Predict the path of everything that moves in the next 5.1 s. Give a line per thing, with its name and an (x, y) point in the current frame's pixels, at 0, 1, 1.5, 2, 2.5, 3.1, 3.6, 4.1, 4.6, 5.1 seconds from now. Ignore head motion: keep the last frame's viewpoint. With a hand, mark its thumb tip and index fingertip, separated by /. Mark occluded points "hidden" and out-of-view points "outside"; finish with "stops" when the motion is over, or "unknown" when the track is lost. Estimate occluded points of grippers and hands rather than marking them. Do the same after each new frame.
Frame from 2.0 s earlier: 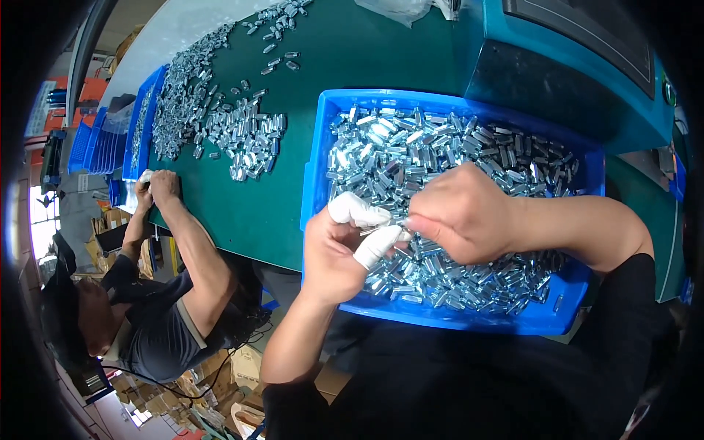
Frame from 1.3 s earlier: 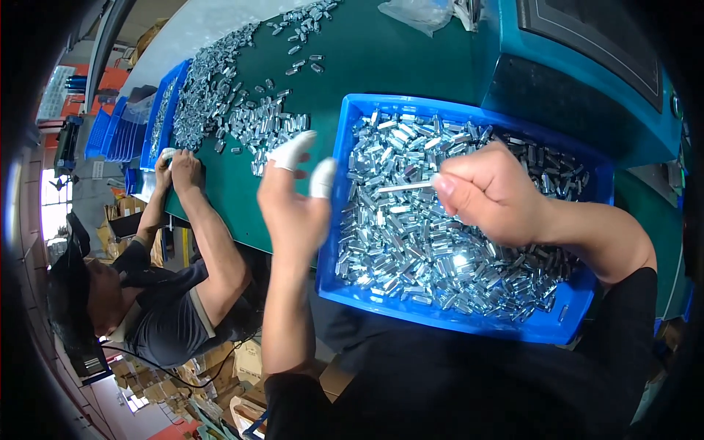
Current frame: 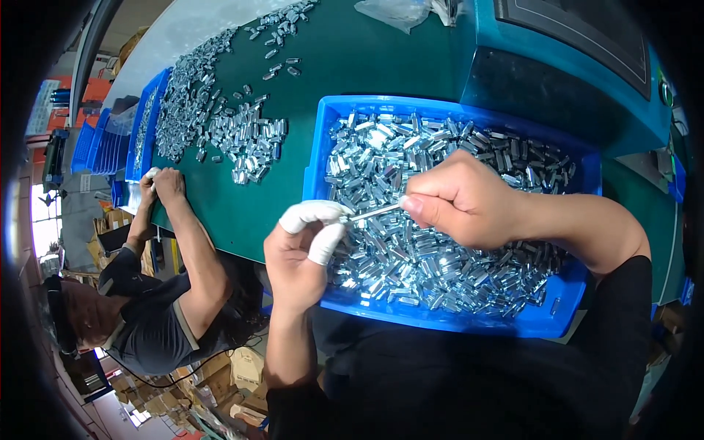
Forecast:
thin metal gauge rod: (376, 212) (434, 203) (417, 188) (396, 204) (407, 193) (408, 202) (420, 224) (412, 238) (386, 219) (411, 194)
silver hex coupling nut: (344, 220) (409, 219) hidden hidden hidden hidden hidden hidden hidden hidden
silver hex coupling nut: hidden hidden hidden hidden (300, 199) (378, 217) (394, 236) (406, 241) hidden hidden
left hand: (338, 225)/(334, 210) (417, 226)/(406, 212) (365, 231)/(355, 219) (261, 183)/(250, 175) (302, 206)/(298, 194) (373, 225)/(369, 213) (404, 241)/(397, 230) (410, 252)/(398, 240) (259, 185)/(250, 178) (286, 179)/(277, 163)
right hand: (409, 200)/(435, 218) (429, 192)/(463, 224) (436, 174)/(469, 206) (423, 191)/(453, 219) (428, 182)/(457, 212) (421, 193)/(455, 215) (426, 225)/(441, 225) (412, 234)/(445, 249) (418, 205)/(446, 225) (428, 191)/(458, 213)

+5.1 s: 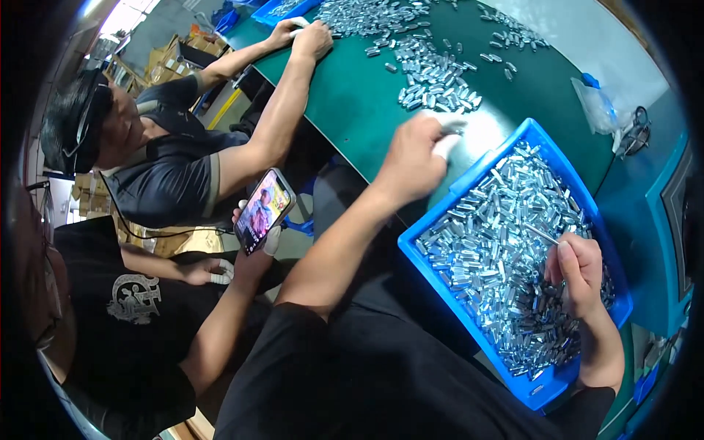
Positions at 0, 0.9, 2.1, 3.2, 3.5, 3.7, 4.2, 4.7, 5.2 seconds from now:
thin metal gauge rod: (542, 234) (550, 241) (547, 248) (543, 235) (543, 234) (548, 234) (545, 233) (543, 237) (541, 246)
silver hex coupling nut: (459, 131) (528, 234) (532, 247) hidden hidden hidden hidden hidden hidden
silver hex coupling nut: hidden hidden hidden hidden (406, 115) (414, 121) (438, 140) (471, 170) (519, 239)
left hand: (457, 139)/(461, 122) (527, 244)/(525, 234) (532, 264)/(532, 247) (405, 109)/(402, 89) (410, 122)/(405, 113) (396, 119)/(397, 112) (389, 119)/(387, 110) (479, 182)/(476, 169) (516, 248)/(516, 235)

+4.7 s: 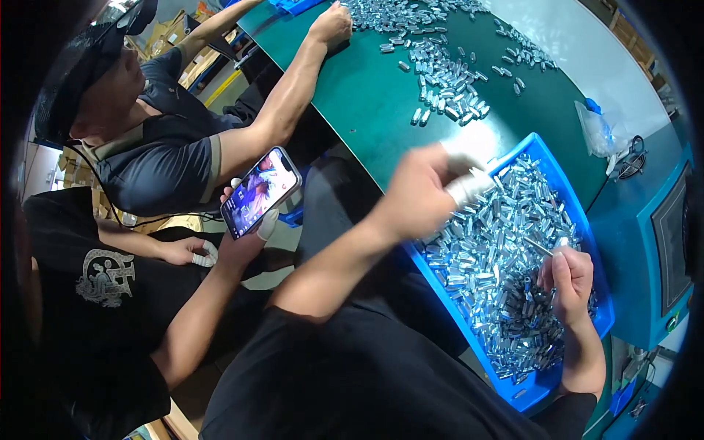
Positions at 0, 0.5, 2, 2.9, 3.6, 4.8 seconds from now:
thin metal gauge rod: (538, 246) (536, 255) (536, 242) (540, 242) (535, 267) (548, 236)
silver hex coupling nut: (480, 174) (517, 245) hidden hidden hidden hidden
silver hex coupling nut: hidden hidden (418, 116) (520, 227) (527, 262) hidden
left hand: (486, 186)/(484, 174) (513, 254)/(514, 241) (411, 120)/(407, 108) (519, 231)/(522, 221) (520, 273)/(527, 258) (462, 154)/(462, 144)
right hand: (557, 252)/(549, 280) (554, 256)/(545, 282) (560, 249)/(548, 282) (560, 245)/(553, 274) (543, 262)/(537, 293) (567, 246)/(554, 275)

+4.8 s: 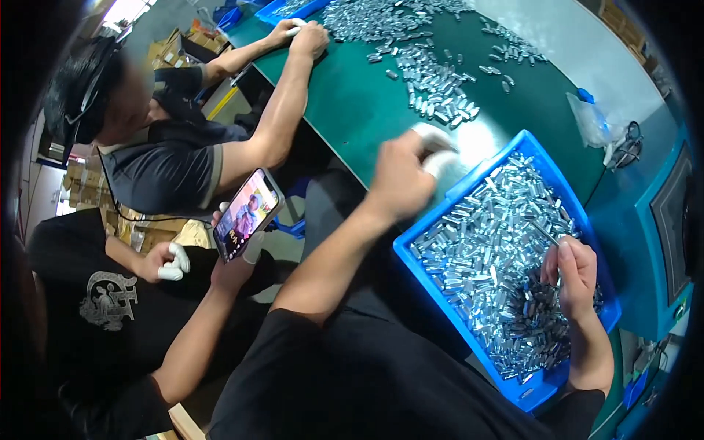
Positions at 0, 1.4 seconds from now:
thin metal gauge rod: (544, 233) (537, 260)
silver hex coupling nut: (451, 155) (527, 262)
left hand: (451, 157)/(451, 147) (525, 272)/(535, 254)
right hand: (564, 241)/(554, 272) (544, 255)/(539, 289)

